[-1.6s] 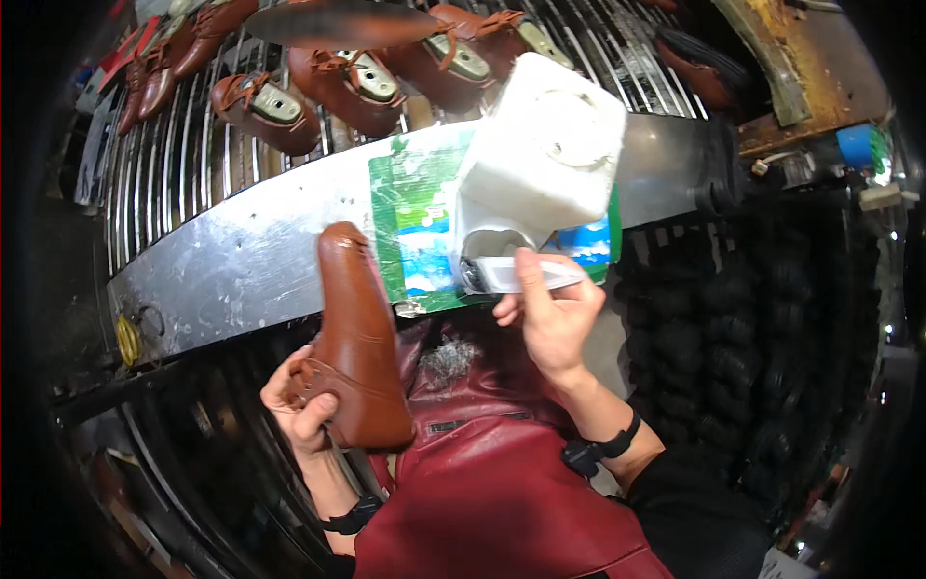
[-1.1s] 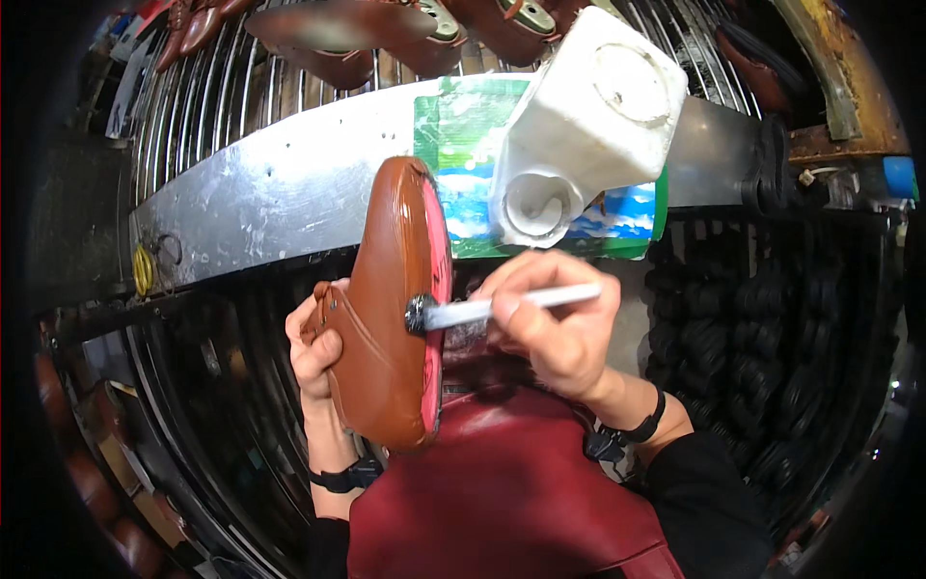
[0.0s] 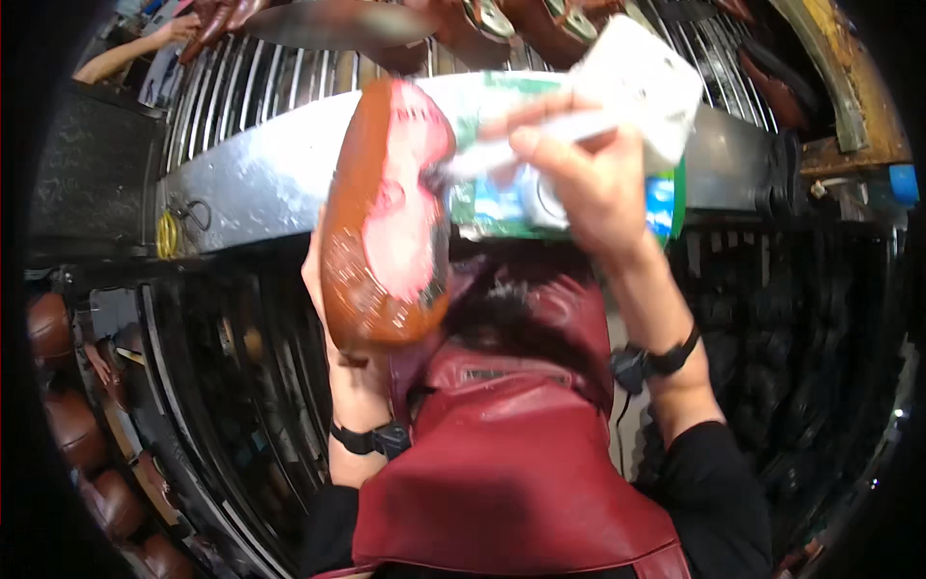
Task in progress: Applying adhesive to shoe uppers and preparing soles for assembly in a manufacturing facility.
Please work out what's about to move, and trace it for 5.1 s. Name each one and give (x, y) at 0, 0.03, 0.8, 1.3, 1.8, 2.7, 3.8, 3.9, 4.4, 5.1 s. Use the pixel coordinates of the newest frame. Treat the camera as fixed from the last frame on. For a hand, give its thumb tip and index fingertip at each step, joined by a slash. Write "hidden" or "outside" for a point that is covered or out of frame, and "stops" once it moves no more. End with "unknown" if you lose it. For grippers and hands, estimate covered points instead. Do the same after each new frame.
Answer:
white-handled glue brush: (518, 149) (506, 158) (583, 185) (569, 212) (590, 219) (468, 154) (550, 366) (560, 325) (593, 204) (558, 211)
brown leather shoe upper: (388, 217) (389, 215) (253, 32) (318, 48) stops
brown leather shoe upper: hidden hidden hidden (55, 360) (224, 292) (404, 284) (422, 253) (421, 234) (353, 111) (428, 279)
left hand: (329, 225)/(355, 195) (328, 218)/(356, 189) (250, 45)/(218, 57) (55, 270)/(59, 288) (194, 344)/(161, 322) (388, 282)/(381, 272) (393, 230)/(379, 181) (390, 216)/(377, 160) (346, 193)/(310, 132) (375, 328)/(382, 264)
right hand: (518, 171)/(498, 154) (510, 157)/(498, 149) (626, 172)/(608, 180) (591, 192)/(575, 198) (574, 215)/(585, 209) (467, 140)/(466, 150) (524, 389)/(529, 348) (538, 360)/(540, 308) (587, 200)/(585, 197) (577, 192)/(567, 206)

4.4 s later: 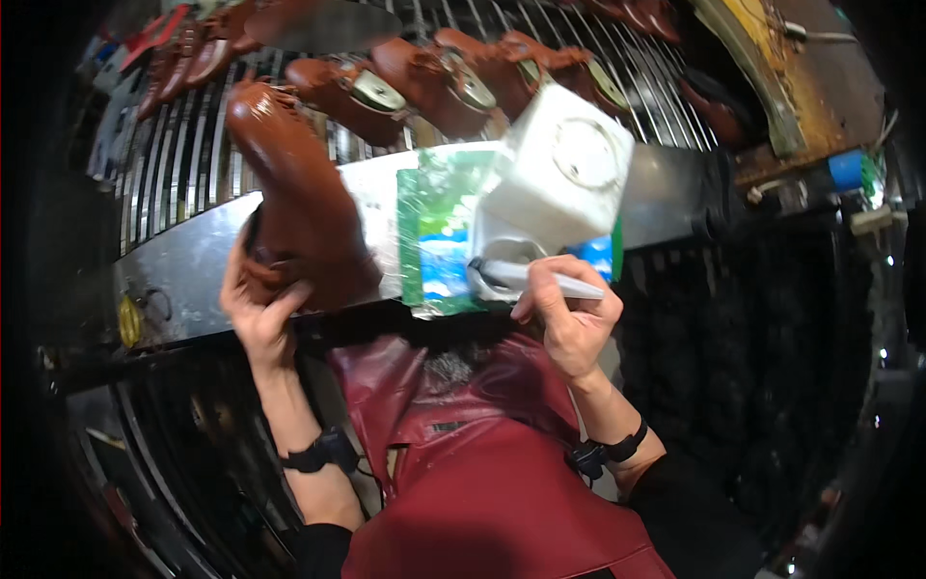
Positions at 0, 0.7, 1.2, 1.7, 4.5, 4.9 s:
white-handled glue brush: (535, 278) (503, 297) (507, 417) (524, 411) (407, 241) (462, 421)
brown leather shoe upper: (301, 203) (388, 365) (370, 336) (362, 323) (249, 143) (249, 143)
left hand: (304, 288)/(261, 224) (351, 412)/(346, 349) (325, 341)/(339, 303) (325, 334)/(329, 303) (352, 363)/(342, 353) (357, 352)/(339, 338)
right hand: (529, 276)/(527, 272) (519, 278)/(511, 290) (499, 422)/(496, 410) (524, 424)/(496, 407) (404, 234)/(403, 244) (455, 432)/(449, 419)

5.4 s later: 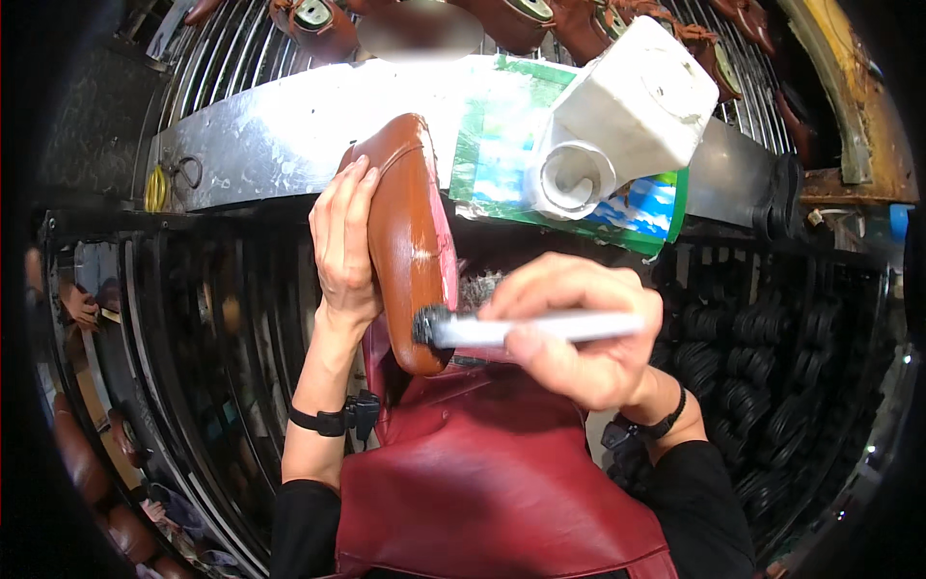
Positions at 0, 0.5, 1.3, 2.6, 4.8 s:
white-handled glue brush: (528, 329) (541, 153) (579, 174) (561, 207) (588, 206)
brown leather shoe upper: (405, 243) (387, 129) (415, 273) (373, 194) (299, 32)
left hand: (397, 222)/(371, 168) (384, 177)/(369, 88) (367, 311)/(373, 247) (384, 203)/(351, 167) (326, 238)/(264, 218)
right hand: (507, 332)/(509, 312) (532, 183)/(528, 150) (611, 153)/(591, 166) (556, 233)/(527, 180) (614, 191)/(591, 202)

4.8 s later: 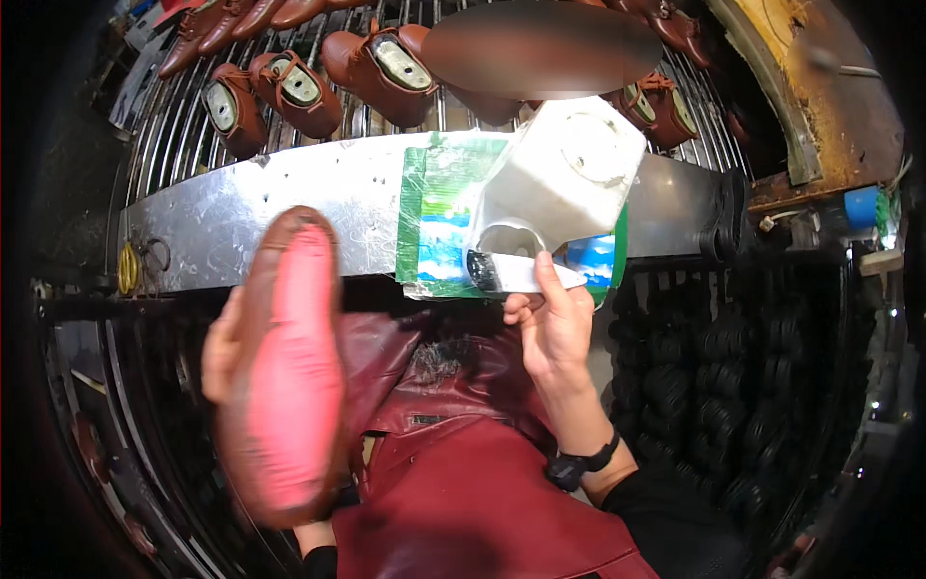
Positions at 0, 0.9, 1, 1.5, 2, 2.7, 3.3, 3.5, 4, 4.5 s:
white-handled glue brush: (524, 272) (424, 351) (427, 427) (459, 418) (460, 310) (529, 275) (459, 389) (462, 435) (474, 416) (433, 273)
brown leather shoe upper: (285, 365) (335, 336) (339, 339) (355, 343) (327, 256) (363, 287) (364, 322) (351, 318) (333, 311) (297, 261)
left hand: (288, 324)/(231, 311) (332, 323)/(323, 313) (333, 321)/(322, 310) (339, 311)/(324, 281) (324, 265)/(303, 192) (324, 345)/(307, 285) (309, 343)/(326, 293) (298, 315)/(318, 278) (272, 285)/(302, 259) (244, 273)/(259, 240)
right hand: (547, 254)/(526, 267) (422, 353)/(425, 349) (422, 438)/(424, 420) (448, 418)/(448, 399) (460, 348)/(443, 298) (541, 253)/(527, 261) (455, 399)/(456, 383) (450, 437)/(447, 417) (473, 433)/(451, 409) (438, 254)/(424, 270)

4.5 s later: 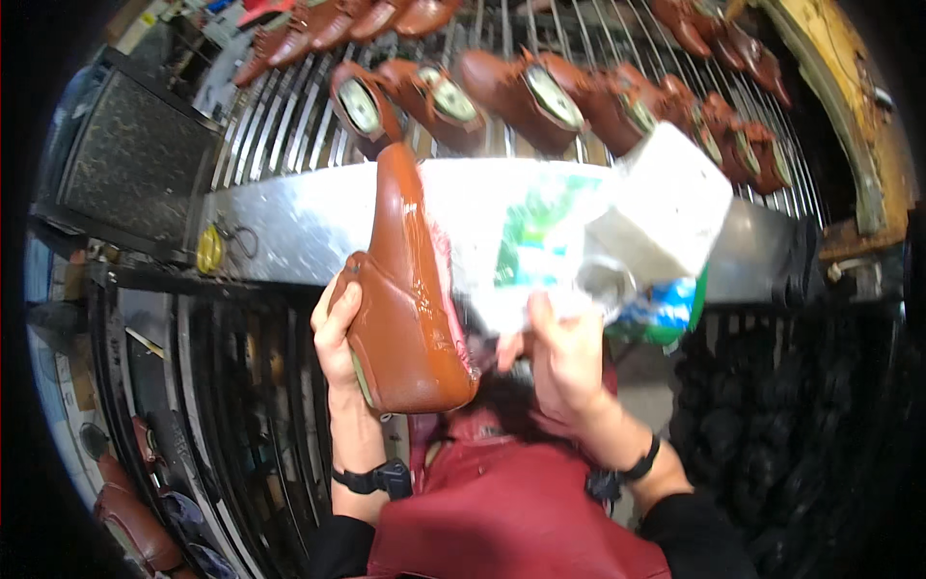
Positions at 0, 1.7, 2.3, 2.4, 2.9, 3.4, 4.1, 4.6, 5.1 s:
white-handled glue brush: (532, 308) (607, 311) (505, 294) (505, 240) (504, 482) (548, 455) (620, 300) (610, 296) (531, 432)
brown leather shoe upper: (405, 287) (342, 114) stops
brown leather shoe upper: hidden (250, 385) (429, 350) (430, 349) (430, 344) (455, 326) (372, 173) (443, 363) (438, 343)
left hand: (339, 284)/(356, 254) (275, 421)/(252, 391) (419, 352)/(413, 340) (420, 349)/(413, 336) (432, 340)/(415, 316) (437, 315)/(421, 264) (378, 241)/(341, 182) (409, 401)/(400, 347) (390, 354)/(413, 316)
right hand: (539, 292)/(523, 304) (607, 302)/(602, 302) (501, 287)/(498, 286) (498, 230)/(496, 236) (504, 491)/(496, 475) (527, 467)/(532, 443) (624, 295)/(621, 285) (646, 272)/(623, 284) (527, 432)/(529, 426)

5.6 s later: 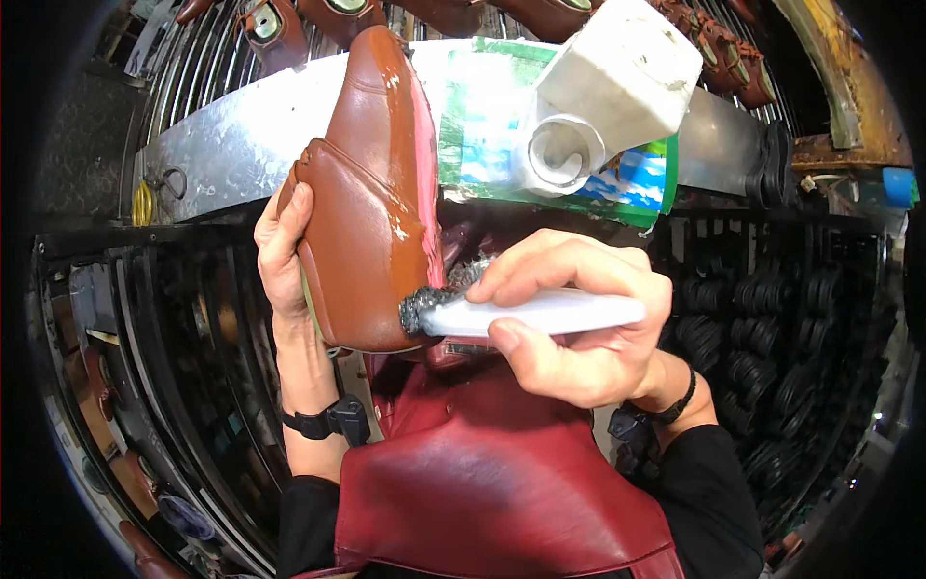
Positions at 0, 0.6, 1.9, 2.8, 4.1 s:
white-handled glue brush: (521, 311) (548, 77) (569, 134) hidden hidden
brown leather shoe upper: (369, 203) (367, 175) outside hidden hidden
stack of black rubber soles: hidden hidden hidden (831, 451) (789, 488)
left hand: (305, 190)/(330, 160) (327, 170)/(340, 136) outside (822, 320)/(813, 309) (744, 478)/(735, 450)
right hand: (504, 326)/(501, 296) (544, 77)/(523, 49) (584, 181)/(594, 133) unknown

